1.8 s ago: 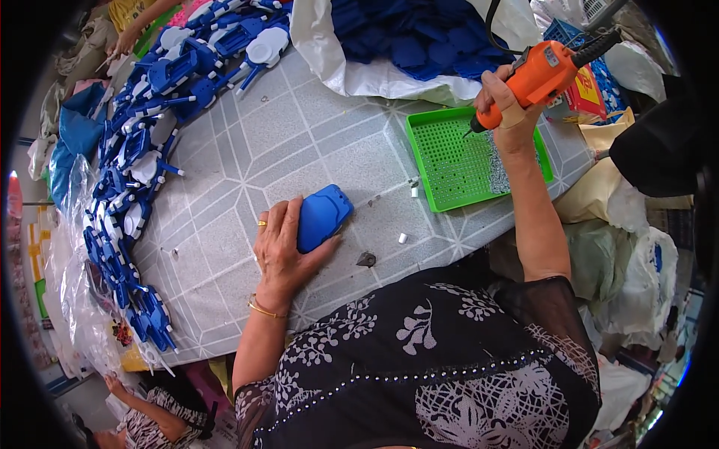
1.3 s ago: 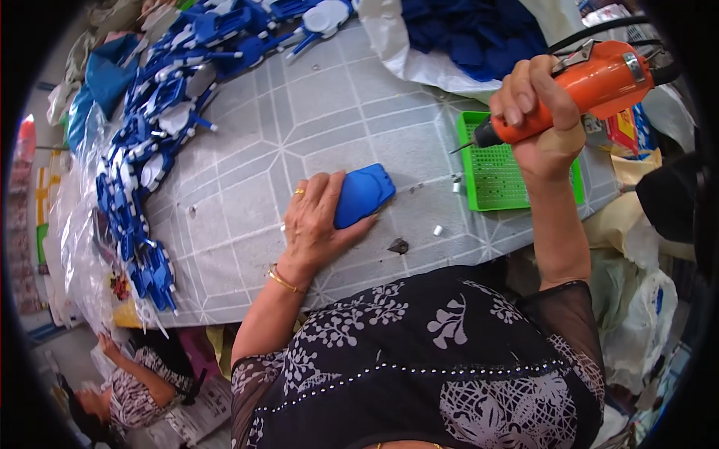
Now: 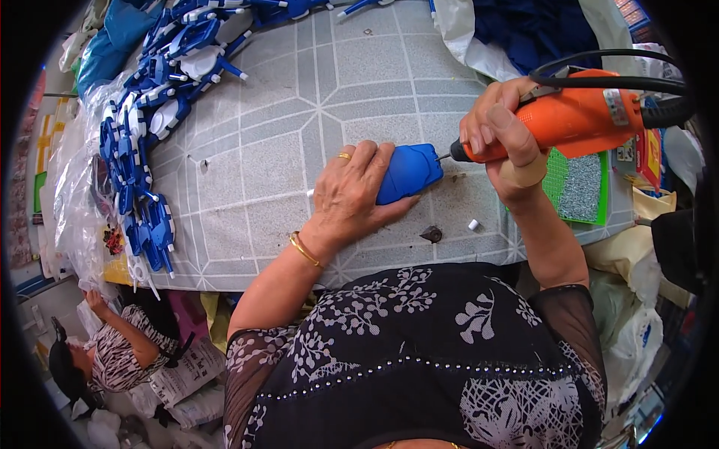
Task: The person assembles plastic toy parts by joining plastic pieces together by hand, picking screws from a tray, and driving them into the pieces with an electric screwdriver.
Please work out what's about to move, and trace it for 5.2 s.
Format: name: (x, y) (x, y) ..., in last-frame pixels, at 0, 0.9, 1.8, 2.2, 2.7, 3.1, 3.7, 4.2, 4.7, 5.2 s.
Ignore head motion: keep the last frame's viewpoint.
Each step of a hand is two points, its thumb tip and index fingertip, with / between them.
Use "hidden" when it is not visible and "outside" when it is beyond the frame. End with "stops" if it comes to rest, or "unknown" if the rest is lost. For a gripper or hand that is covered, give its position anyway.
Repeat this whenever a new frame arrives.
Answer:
orange electric screwdriver: (558, 119) (553, 121) (628, 108) stops
blue and white plastic toy with cover: (400, 174) (402, 173) (240, 271) (261, 238) stops
left hand: (403, 198)/(394, 148) (411, 199)/(393, 146) (261, 271)/(214, 268) (287, 241)/(235, 230) stops
right hand: (484, 110)/(502, 116) (494, 115)/(508, 115) (333, 104)/(308, 81) (324, 67)/(313, 53) (302, 69)/(295, 64) (301, 71)/(293, 66) (303, 67)/(297, 62) stops

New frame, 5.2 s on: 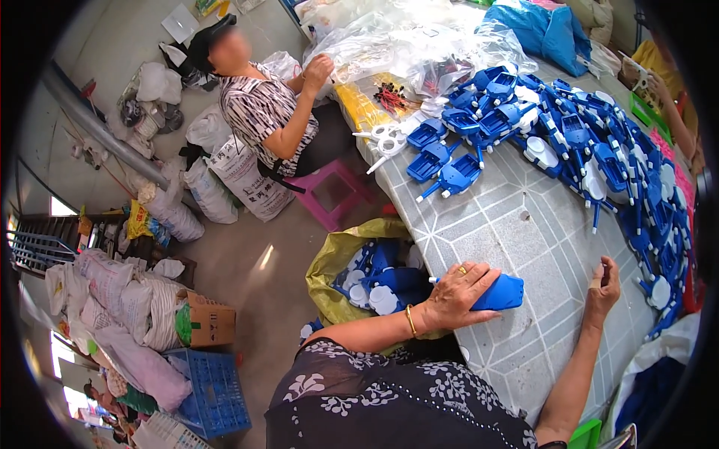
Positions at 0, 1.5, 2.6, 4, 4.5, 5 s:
blue and white plastic toy body: (595, 182) (600, 240) (615, 306) (569, 396) (568, 399) (565, 393)
blue plastic cover: hidden hidden hidden hidden (617, 380) (571, 390)
left hand: (496, 314)/(498, 270) (488, 308)/(493, 269) (445, 276)/(450, 259) (538, 391)/(578, 374) stops
right hand: (602, 266)/(605, 257) (594, 269)/(588, 277) (596, 338)/(590, 337) (640, 389)/(651, 388) (623, 390)/(635, 377) (567, 402)/(583, 391)

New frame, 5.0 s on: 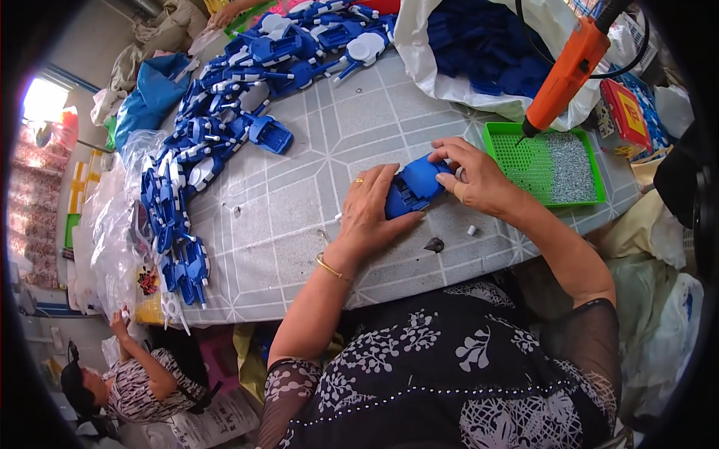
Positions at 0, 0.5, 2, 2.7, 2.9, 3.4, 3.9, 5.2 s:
orange electric screwdriver: (565, 76) (565, 76) (568, 95) (592, 88) (588, 85) (578, 110) (574, 108) (567, 93)
blue plastic cover: (425, 176) (417, 187) (416, 188) (413, 191) (414, 188) stops
right hand: (440, 180)/(432, 158) (439, 201)/(427, 174) (516, 114)/(526, 125) (555, 109)/(555, 83) (548, 105)/(556, 85) (523, 122)/(531, 110) (527, 116)/(534, 111) (538, 100)/(542, 99)

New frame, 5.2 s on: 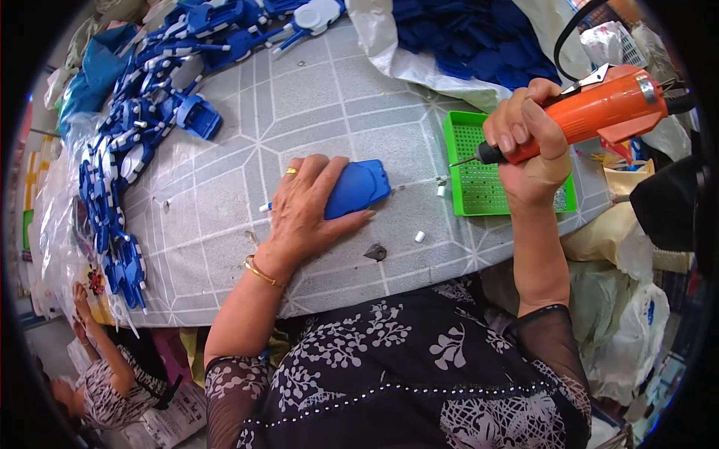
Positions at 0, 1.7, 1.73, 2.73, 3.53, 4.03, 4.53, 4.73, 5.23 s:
orange electric screwdriver: (582, 113) (594, 66) (604, 61) (519, 56) stops
blue and white plastic toy body: (349, 189) (225, 238) (200, 267) hidden hidden hidden hidden hidden hidden
blue plastic cover: (361, 185) (230, 228) (205, 257) hidden hidden hidden hidden hidden hidden
blue and white plastic toy body: (198, 117) (198, 117) (198, 117) (218, 136) (327, 183) (286, 201) (293, 197) (312, 192) (310, 189)
blue plastic cover: hidden hidden hidden hidden hidden (333, 157) (308, 142) (336, 152) (356, 160)
left hand: (362, 215)/(348, 163) (253, 247)/(204, 214) (234, 270)/(183, 246) (213, 324)/(187, 319) (338, 207)/(326, 160) (310, 181)/(295, 157) (319, 203)/(294, 156) (334, 212)/(309, 157) (336, 209)/(311, 161)
right hand: (527, 104)/(531, 102) (484, 71)/(492, 45) (492, 71)/(502, 46) (252, 149)/(250, 133) (447, 66)/(455, 57) (345, 128)/(334, 130) (313, 132)/(299, 112) (341, 135)/(334, 121) (374, 167)/(365, 135)

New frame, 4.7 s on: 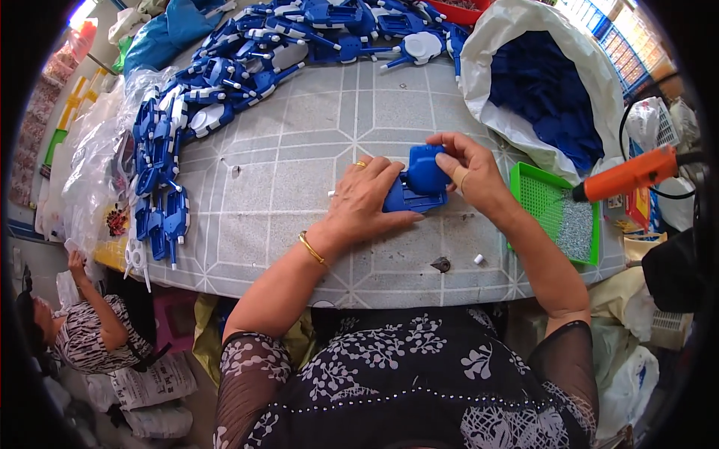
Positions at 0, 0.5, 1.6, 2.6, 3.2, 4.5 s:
blue and white plastic toy body: (409, 196) (407, 193) (401, 190) (397, 189) stops
blue plastic cover: (427, 169) (438, 182) (427, 189) (427, 189) (425, 186) (417, 190)
right hand: (436, 157)/(431, 143) (453, 192)/(450, 163) (451, 212)/(438, 179) (452, 211)/(436, 179) (448, 210)/(434, 176) (445, 210)/(429, 179)

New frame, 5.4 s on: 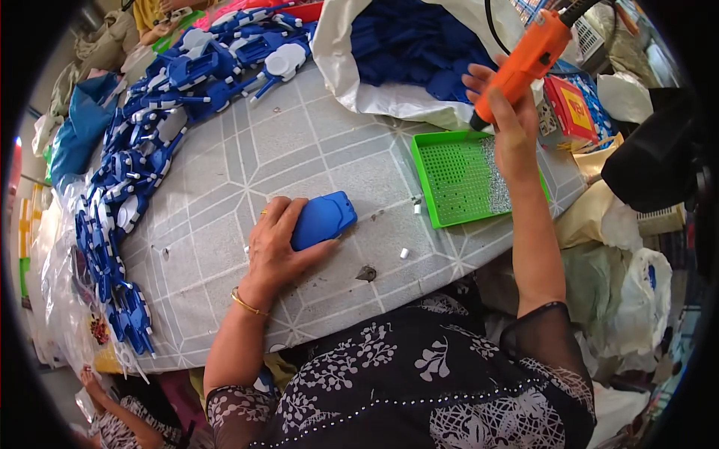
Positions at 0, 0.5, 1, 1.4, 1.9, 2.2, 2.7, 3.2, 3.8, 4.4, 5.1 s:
orange electric screwdriver: (521, 67) (523, 96) (514, 118) (516, 123) (535, 115) (486, 99) (438, 101) (443, 108) (371, 140) (483, 70) (542, 67)
blue and white plastic toy body: (317, 222) (315, 227) (316, 227) (316, 227) (317, 227) (322, 223) (324, 223) (323, 224) (318, 229) (223, 257) (240, 384)
blue plastic cover: (328, 217) (327, 221) (328, 221) (327, 221) (329, 221) (332, 219) (334, 217) (333, 218) (327, 225) (231, 247) (238, 379)
left hand: (329, 244)/(307, 203) (325, 247)/(307, 205) (325, 246)/(307, 204) (324, 248)/(307, 204) (331, 249)/(309, 204) (337, 245)/(312, 207) (336, 247)/(312, 203) (338, 246)/(311, 207) (334, 249)/(310, 210) (243, 273)/(201, 238) (254, 384)/(232, 392)
right hand: (492, 87)/(494, 58) (469, 106)/(478, 99) (458, 127)/(469, 121) (457, 132)/(474, 130) (478, 115)/(488, 117) (405, 116)/(420, 107) (341, 139)/(360, 143) (339, 155)/(363, 149) (315, 184)/(340, 188) (477, 109)/(528, 80) (300, 79)/(277, 64)

